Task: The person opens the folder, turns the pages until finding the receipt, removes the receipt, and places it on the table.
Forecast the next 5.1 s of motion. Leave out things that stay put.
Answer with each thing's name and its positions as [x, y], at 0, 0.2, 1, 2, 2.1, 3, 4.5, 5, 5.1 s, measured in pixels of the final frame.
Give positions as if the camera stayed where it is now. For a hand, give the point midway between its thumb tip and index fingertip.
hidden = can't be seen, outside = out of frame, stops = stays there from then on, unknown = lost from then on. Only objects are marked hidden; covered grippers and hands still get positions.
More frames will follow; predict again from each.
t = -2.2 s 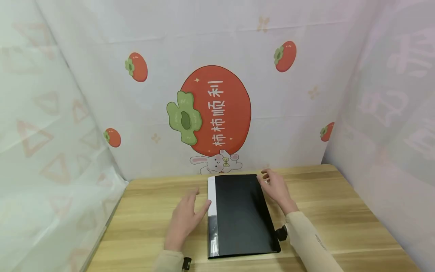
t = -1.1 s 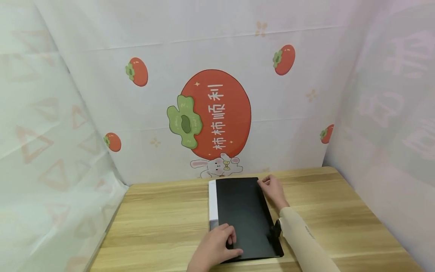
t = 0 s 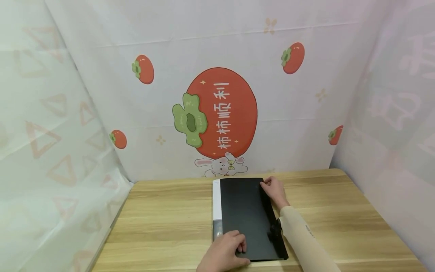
black folder: [247, 218] [247, 218] [248, 215] [241, 205] [239, 203] [231, 202] [222, 199] [217, 201] [215, 200]
left hand: [248, 260] [248, 261] [249, 253] [257, 236] [259, 233] [264, 234] [247, 238] [235, 237] [233, 236]
right hand: [264, 184] [264, 183] [264, 175] [249, 159] [247, 158] [231, 155] [243, 160] [249, 170] [249, 170]

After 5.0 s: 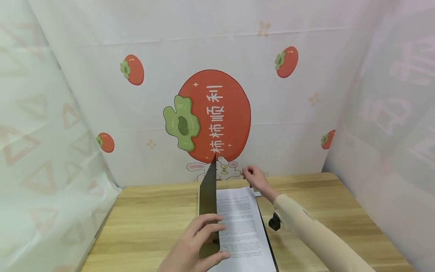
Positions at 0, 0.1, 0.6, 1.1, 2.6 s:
black folder: [210, 209] [208, 209] [203, 214] [199, 220] [197, 227]
left hand: [229, 247] [227, 246] [214, 245] [201, 244] [150, 254]
right hand: [242, 174] [243, 174] [247, 180] [253, 181] [262, 181]

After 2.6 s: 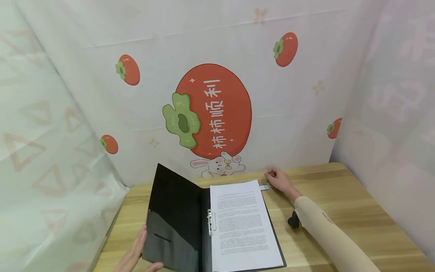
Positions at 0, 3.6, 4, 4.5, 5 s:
right hand: [267, 175] [259, 178] stops

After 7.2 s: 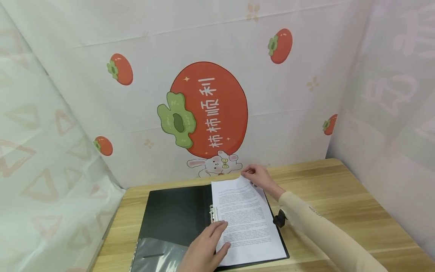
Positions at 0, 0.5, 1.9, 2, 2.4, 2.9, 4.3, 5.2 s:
first printed white page: [244, 218] [243, 216] [237, 212] [236, 212] [235, 213] [234, 213] [227, 214] [224, 215]
left hand: [229, 236] [234, 237] [257, 239] [255, 239] [252, 240] [250, 243] [246, 243] [229, 239]
right hand: [242, 175] [234, 176] [214, 173] [214, 172] [212, 171] [212, 171] [234, 172] [247, 174]

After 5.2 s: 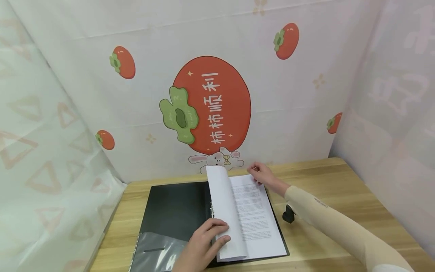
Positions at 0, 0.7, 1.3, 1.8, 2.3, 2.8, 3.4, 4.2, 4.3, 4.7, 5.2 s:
first printed white page: [226, 212] [211, 215] [203, 217] [198, 220] stops
left hand: [230, 237] [207, 235] [197, 239] [189, 247] [191, 252] stops
right hand: [249, 172] [260, 171] [262, 172] [260, 173] stops

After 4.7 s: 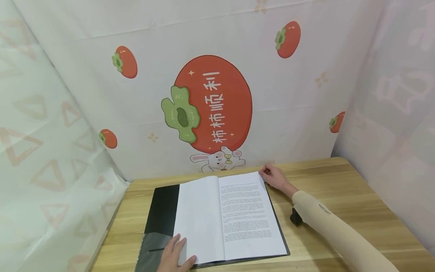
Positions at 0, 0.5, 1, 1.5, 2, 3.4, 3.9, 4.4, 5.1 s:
left hand: [191, 251] [192, 251] [191, 247] [195, 234] [214, 220] [249, 222] [258, 228] [262, 233] [262, 229]
right hand: [261, 174] [259, 173] [256, 171] [254, 170] [246, 170] [232, 168] [230, 167] [226, 168] [224, 167]

